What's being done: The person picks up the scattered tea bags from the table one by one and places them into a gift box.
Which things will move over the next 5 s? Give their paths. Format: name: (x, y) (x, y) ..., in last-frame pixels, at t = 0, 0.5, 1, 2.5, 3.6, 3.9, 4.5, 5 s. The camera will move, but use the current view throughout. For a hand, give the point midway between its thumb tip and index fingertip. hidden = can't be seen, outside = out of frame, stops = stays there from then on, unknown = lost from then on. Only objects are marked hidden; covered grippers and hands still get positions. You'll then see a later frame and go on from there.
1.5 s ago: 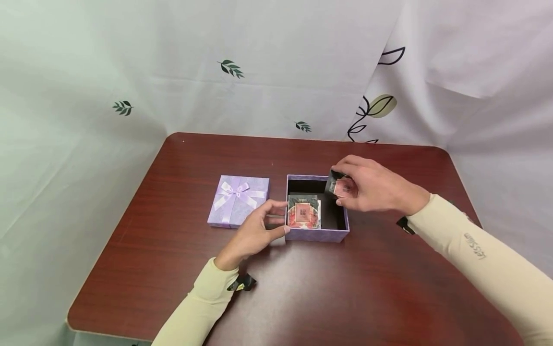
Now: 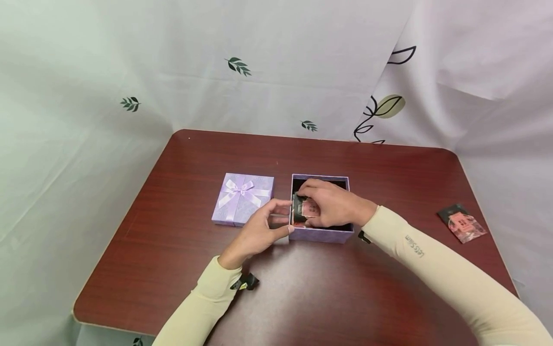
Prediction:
red and black tea bag packet: (462, 223) (462, 223) (462, 223) (462, 223) (460, 217) (458, 217) (458, 216) (452, 208)
right hand: (299, 211) (296, 212) (296, 211) (430, 188) (460, 215) (459, 218) (459, 218) (452, 208)

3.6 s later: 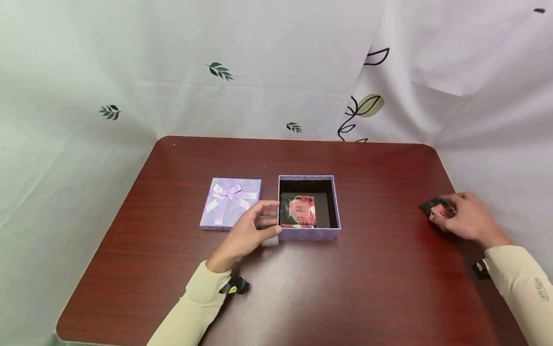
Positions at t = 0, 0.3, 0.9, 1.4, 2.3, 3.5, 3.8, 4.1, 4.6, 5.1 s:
red and black tea bag packet: (439, 210) (438, 210) (437, 209) (431, 202) (407, 184) (337, 190) (322, 192) (310, 197) (298, 200) (293, 205)
right hand: (439, 208) (439, 211) (439, 211) (432, 202) (408, 186) (335, 191) (318, 193) (307, 198) (294, 204) (288, 207)

